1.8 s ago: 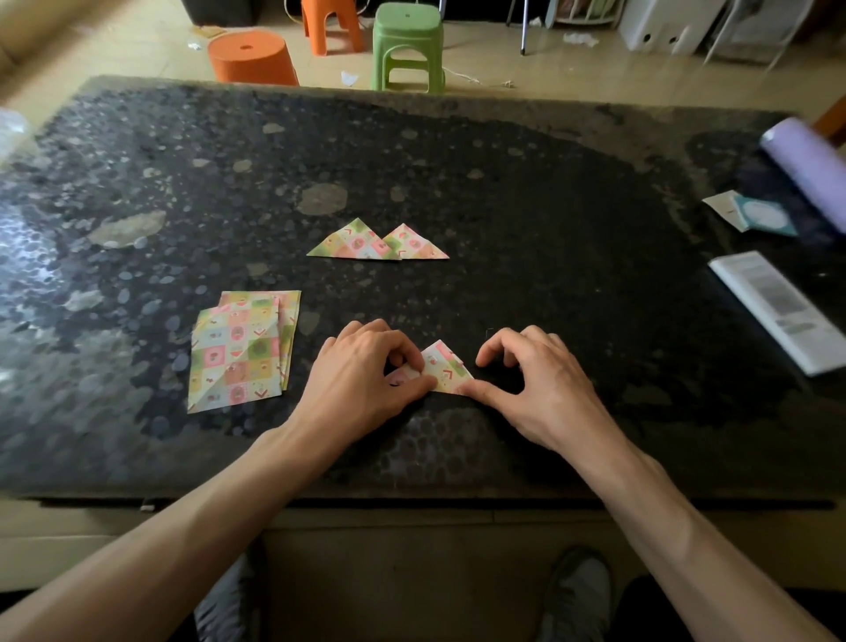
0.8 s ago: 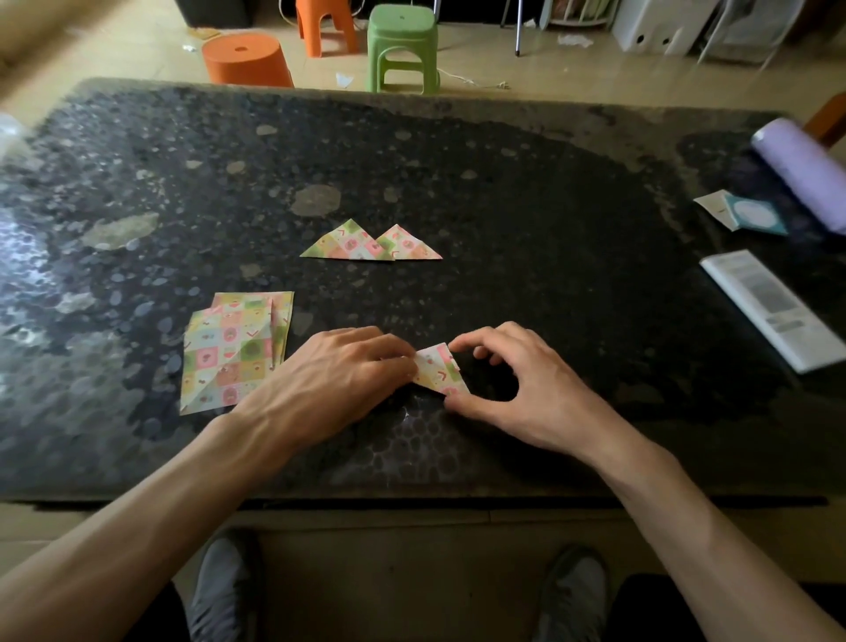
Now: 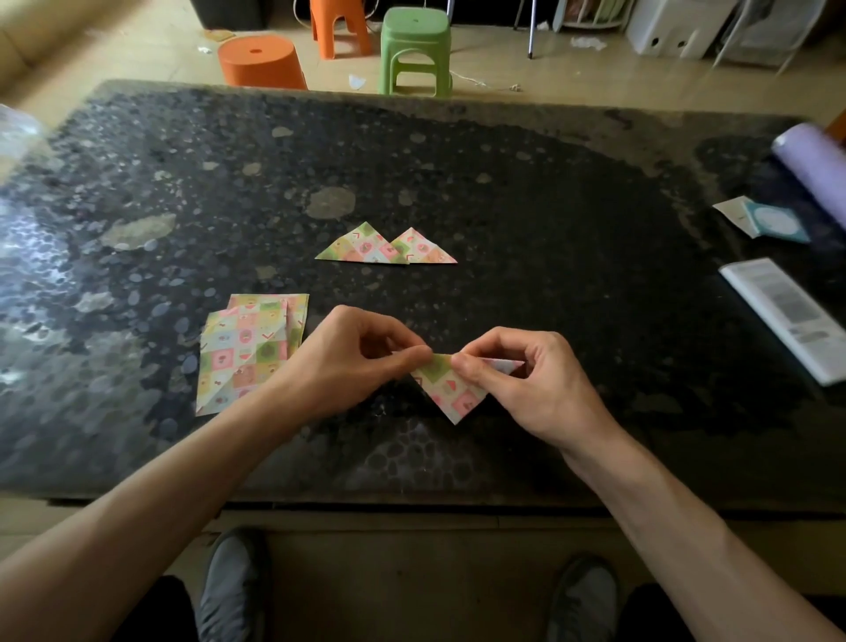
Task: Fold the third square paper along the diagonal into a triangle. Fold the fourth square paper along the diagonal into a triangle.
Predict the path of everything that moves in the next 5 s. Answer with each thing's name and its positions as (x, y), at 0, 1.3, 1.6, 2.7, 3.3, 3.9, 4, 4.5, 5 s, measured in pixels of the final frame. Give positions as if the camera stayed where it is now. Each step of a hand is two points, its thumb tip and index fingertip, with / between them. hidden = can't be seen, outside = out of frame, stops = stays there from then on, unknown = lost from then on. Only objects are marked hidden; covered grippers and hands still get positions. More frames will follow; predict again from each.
patterned paper triangle: (453, 385) (442, 326) (448, 308) (416, 250) stops
patterned paper sheet with white back: (242, 355) (242, 355) (242, 355) (242, 355) (242, 355) (227, 355) (231, 351) (367, 336) (449, 350)
left hand: (427, 350)/(429, 356) (396, 310)/(395, 322) (411, 336)/(409, 345) (371, 297)/(374, 289) (233, 292)/(249, 273) (238, 349)/(206, 304) (239, 343)/(208, 301) (339, 320)/(330, 273) (395, 381)/(414, 322)
right hand: (455, 357)/(456, 361) (465, 340)/(467, 332) (466, 327)/(461, 324) (446, 254)/(452, 248) (337, 308)/(347, 294) (263, 339)/(295, 328) (269, 330)/(290, 325) (404, 316)/(411, 306) (471, 374)/(468, 368)

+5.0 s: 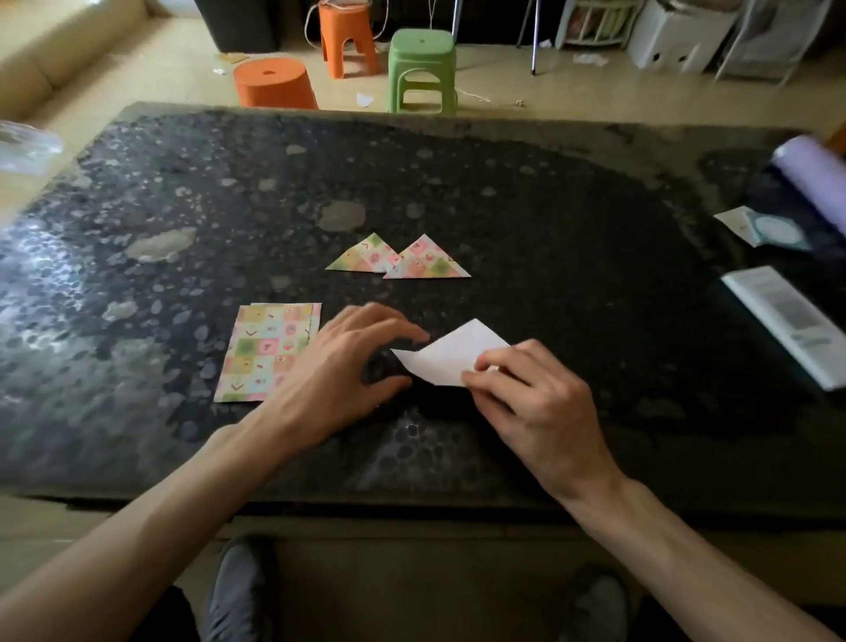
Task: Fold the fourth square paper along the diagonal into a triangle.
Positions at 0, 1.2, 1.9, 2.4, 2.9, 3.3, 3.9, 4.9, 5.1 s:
patterned paper sheet with white back: (457, 355) (447, 380) (438, 379) stops
left hand: (405, 385)/(424, 328) (413, 408)/(408, 408) (406, 388)/(394, 390) (411, 386)/(388, 392) (412, 387)/(383, 391) (414, 386)/(385, 388) (381, 376)/(389, 369) (404, 384)/(421, 372) (404, 383)/(424, 372)
right hand: (479, 379)/(476, 373) (448, 401)/(457, 411) (450, 381)/(459, 386) (451, 371)/(461, 361) (452, 370)/(458, 362) (450, 371)/(457, 363) (450, 371)/(453, 365) stops

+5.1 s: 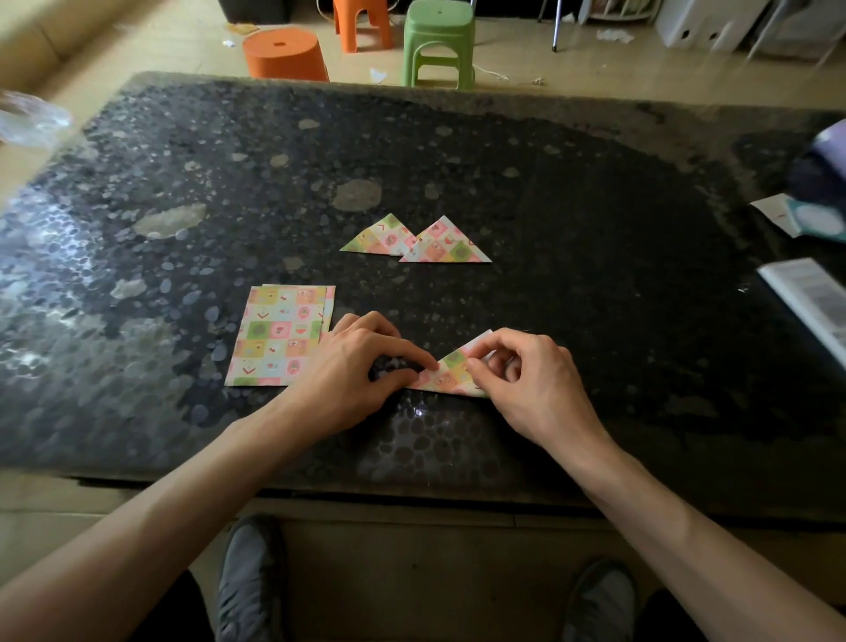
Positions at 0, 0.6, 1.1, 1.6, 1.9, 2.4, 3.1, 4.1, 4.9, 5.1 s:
left hand: (420, 372)/(442, 361) (428, 375)/(439, 361) (428, 375)/(438, 359) (432, 377)/(439, 360) (431, 375)/(438, 358) (406, 376)/(441, 356) (407, 380)/(440, 358) (423, 377)/(440, 359) (436, 374)/(446, 363) (440, 373)/(445, 363)
right hand: (470, 361)/(469, 354) (469, 363)/(468, 355) (470, 364)/(471, 358) (424, 378)/(469, 356) (418, 382)/(468, 356) (412, 382)/(469, 356) (407, 380)/(471, 345) (432, 381)/(469, 356) (444, 383)/(481, 359) (447, 383)/(483, 359)

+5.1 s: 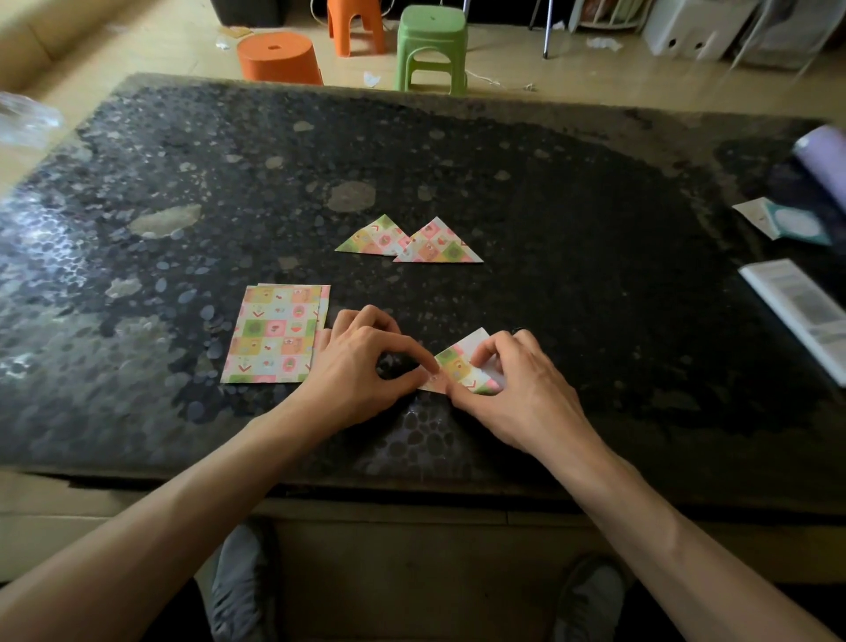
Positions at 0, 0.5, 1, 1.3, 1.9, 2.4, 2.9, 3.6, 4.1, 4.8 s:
patterned paper sheet with white back: (463, 367) (465, 365) (471, 366) (473, 367) (473, 369) (471, 372) (457, 388) (454, 389) (453, 386) (454, 380)
left hand: (433, 369)/(438, 360) (445, 376)/(437, 363) (446, 376)/(438, 362) (445, 376)/(439, 363) (428, 377)/(440, 364) (419, 359)/(432, 352) (436, 374)/(436, 350) (444, 390)/(435, 379) (446, 415)/(445, 394) (458, 420)/(444, 403)
right hand: (440, 380)/(475, 355) (454, 388)/(482, 359) (472, 391)/(492, 364) (485, 392)/(507, 366) (500, 379)/(510, 335) (509, 367)/(509, 329) (482, 383)/(485, 345) (484, 426)/(469, 418) (473, 422)/(463, 418) (457, 408)/(470, 405)

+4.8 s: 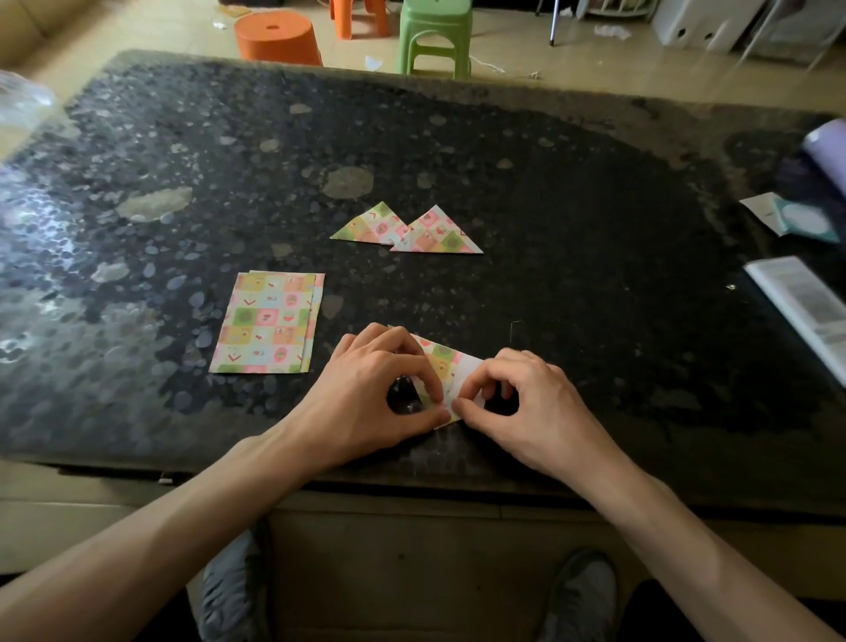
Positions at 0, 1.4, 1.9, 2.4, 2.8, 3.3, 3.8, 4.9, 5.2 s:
left hand: (452, 416)/(438, 397) (453, 418)/(442, 396) (451, 421)/(439, 396) (449, 423)/(437, 394) (447, 423)/(439, 394) (446, 424)/(439, 396) (464, 418)/(437, 396) (458, 392)/(443, 311) (453, 374)/(456, 306)
right hand: (452, 403)/(465, 400) (444, 417)/(464, 400) (442, 414)/(459, 397) (439, 419)/(459, 398) (453, 412)/(466, 387) (472, 405)/(471, 381) (473, 405)/(469, 373) (466, 386)/(468, 341) (467, 391)/(473, 343)

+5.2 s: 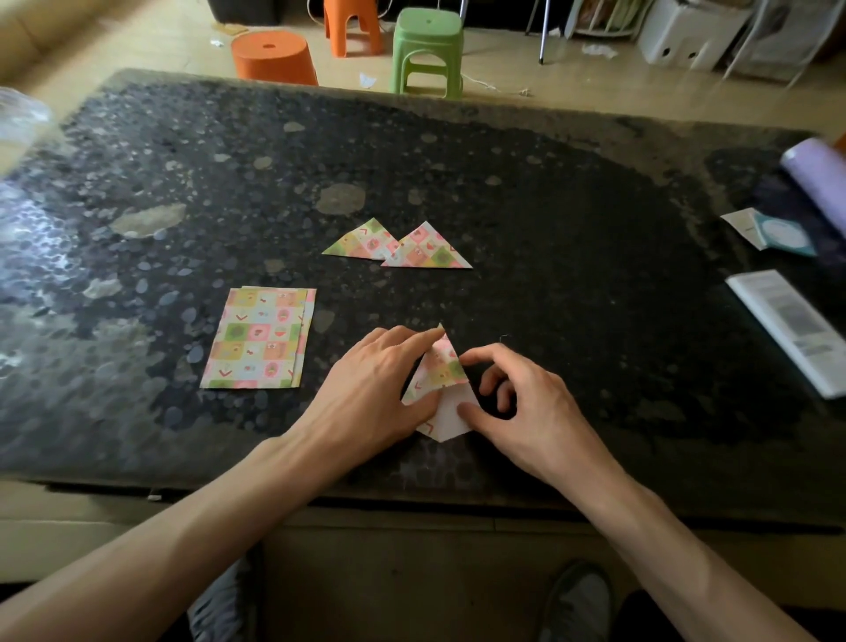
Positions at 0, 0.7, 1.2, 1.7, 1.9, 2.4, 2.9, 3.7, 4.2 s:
patterned paper sheet with white back: (443, 389) (427, 376) (424, 374) (425, 373) (425, 373) (423, 364) (423, 346) (437, 342) (436, 338)
left hand: (442, 388)/(444, 320) (402, 390)/(420, 379) (409, 419)/(417, 402) (411, 418)/(413, 406) (408, 415)/(413, 400) (405, 405)/(415, 384) (405, 378)/(415, 372) (413, 376)/(414, 374) (417, 367)/(403, 363)
right hand: (456, 404)/(461, 356) (469, 416)/(422, 399) (440, 438)/(426, 410) (434, 434)/(429, 408) (428, 439)/(425, 400) (436, 422)/(428, 391) (441, 414)/(439, 382) (456, 388)/(455, 377) (456, 357)/(467, 365)

